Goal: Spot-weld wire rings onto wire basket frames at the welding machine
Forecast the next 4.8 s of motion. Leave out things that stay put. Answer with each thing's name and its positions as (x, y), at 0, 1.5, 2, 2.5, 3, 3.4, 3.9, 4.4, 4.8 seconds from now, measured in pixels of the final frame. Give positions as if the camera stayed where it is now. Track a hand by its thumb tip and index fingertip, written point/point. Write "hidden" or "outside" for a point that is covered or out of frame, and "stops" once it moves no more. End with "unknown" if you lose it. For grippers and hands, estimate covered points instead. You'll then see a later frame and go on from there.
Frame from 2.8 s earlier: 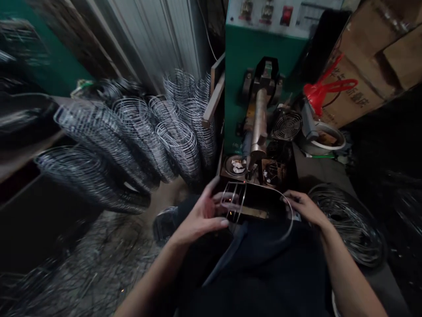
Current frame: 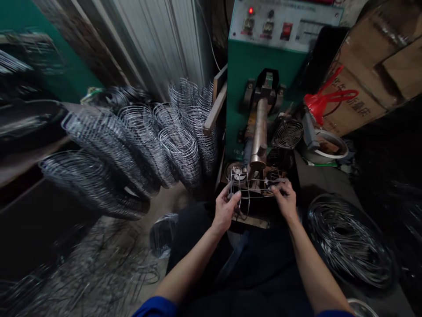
wire basket frame: (248, 188) (255, 220) (249, 266) (247, 255) (248, 241) (249, 235) (250, 236) (252, 235) (268, 269)
left hand: (240, 192)/(233, 180) (232, 223)/(238, 224) (239, 222)/(241, 215) (238, 200)/(239, 201) (238, 186)/(239, 188) (239, 183)/(240, 186) (239, 183)/(239, 187) (238, 183)/(240, 187) (224, 219)/(231, 204)

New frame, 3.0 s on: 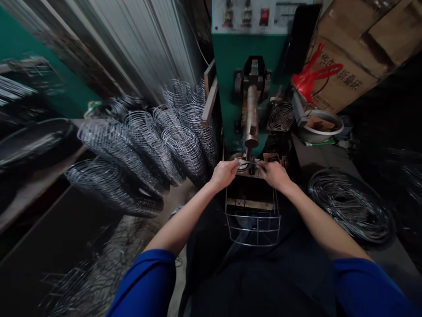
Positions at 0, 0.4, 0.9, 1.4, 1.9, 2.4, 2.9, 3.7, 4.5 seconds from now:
wire basket frame: (253, 211) (253, 207) (253, 207) (255, 207) (267, 221) (259, 204) (249, 191) (236, 183) (233, 167)
left hand: (238, 166)/(240, 169) (238, 164)/(240, 168) (238, 164)/(239, 168) (238, 164)/(240, 168) (228, 193)/(234, 183) (251, 213)/(241, 197) (246, 205)/(225, 184) (234, 197)/(212, 178) (231, 184)/(211, 167)
right hand: (257, 167)/(257, 167) (258, 165)/(257, 164) (258, 165)/(257, 165) (258, 164)/(256, 165) (275, 189)/(278, 195) unknown

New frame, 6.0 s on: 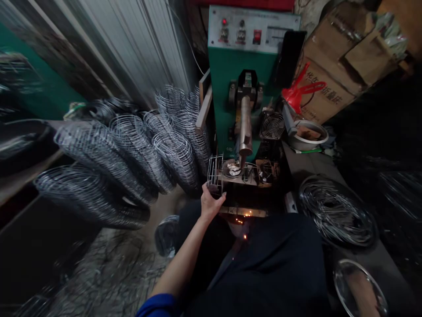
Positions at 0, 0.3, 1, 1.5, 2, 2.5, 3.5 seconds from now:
wire basket frame: (228, 175) (246, 225) (242, 220) (237, 202) (232, 192) (227, 181) (227, 172)
left hand: (225, 192)/(212, 181) (227, 220)/(220, 219) (236, 230)/(234, 222) (228, 206)/(227, 203) (222, 193)/(223, 191) (216, 182)/(217, 180) (216, 169)/(216, 170)

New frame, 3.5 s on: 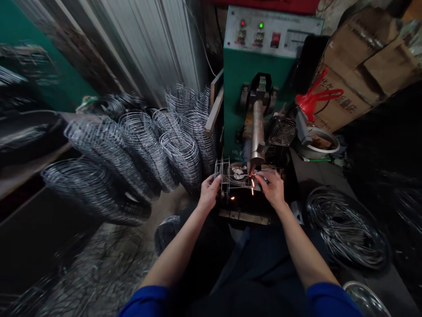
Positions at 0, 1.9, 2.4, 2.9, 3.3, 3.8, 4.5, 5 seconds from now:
wire basket frame: (235, 180) (170, 229) hidden hidden hidden hidden hidden hidden
wire basket frame: hidden hidden hidden hidden (237, 214) (237, 199) (241, 184) (243, 178)
oval wire ring: hidden hidden hidden (380, 221) (281, 199) (258, 201) (254, 184) (255, 179)
left hand: (224, 175)/(223, 176) (180, 233)/(173, 235) unknown
right hand: (258, 177)/(256, 175) (333, 224)/(334, 222) (331, 216)/(334, 217) (416, 223)/(412, 226) (311, 199)/(309, 209) (272, 200)/(283, 210) (264, 183)/(273, 190) (265, 177)/(275, 185)

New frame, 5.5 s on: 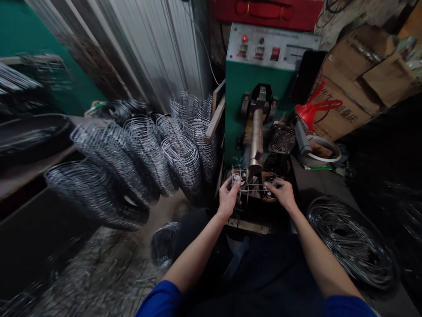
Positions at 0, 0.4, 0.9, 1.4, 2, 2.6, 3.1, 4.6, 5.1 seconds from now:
wire basket frame: (243, 184) (242, 185) (245, 184) (246, 184) (238, 205) (240, 197) (242, 194) (230, 246) (242, 214)
oval wire ring: (255, 185) (254, 184) (265, 186) (265, 188) (262, 207) hidden hidden hidden hidden
oval wire ring: hidden hidden hidden (354, 240) (273, 197) (259, 190) (259, 188) hidden hidden
left hand: (241, 180)/(238, 176) (241, 178)/(239, 176) (250, 194)/(242, 184) (250, 197)/(241, 185) (242, 216)/(231, 197) (242, 211)/(231, 194) (243, 207)/(232, 189) (225, 260)/(223, 237) (236, 218)/(230, 202)
right hand: (265, 184)/(275, 192) (265, 181)/(275, 190) (317, 209)/(321, 206) (357, 239)/(357, 240) (300, 197)/(306, 209) (278, 190)/(285, 200) (278, 187)/(287, 197) (269, 241)/(265, 235) (278, 204)/(283, 209)

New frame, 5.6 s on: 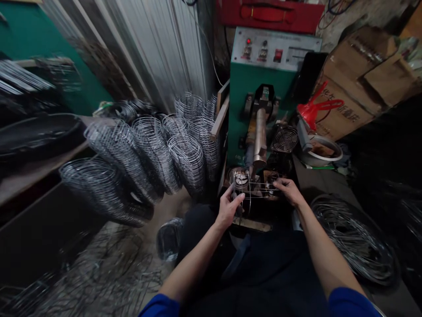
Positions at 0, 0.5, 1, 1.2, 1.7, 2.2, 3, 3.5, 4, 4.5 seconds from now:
wire basket frame: (247, 189) (249, 189) (251, 187) (252, 187) (249, 188) (247, 183) (248, 184) (266, 267) (256, 264) (251, 241)
left hand: (244, 194)/(237, 182) (246, 193)/(239, 180) (247, 191)/(240, 179) (247, 191)/(241, 180) (245, 190)/(237, 179) (245, 185)/(239, 175) (246, 184)/(242, 178) unknown
right hand: (273, 183)/(281, 189) (275, 182)/(282, 188) (275, 179)/(282, 186) (279, 181)/(284, 185) (267, 182)/(271, 189) (264, 178)/(270, 185) (269, 180)/(272, 183) (269, 218)/(263, 214) (264, 215)/(259, 208) (259, 189)/(253, 188)

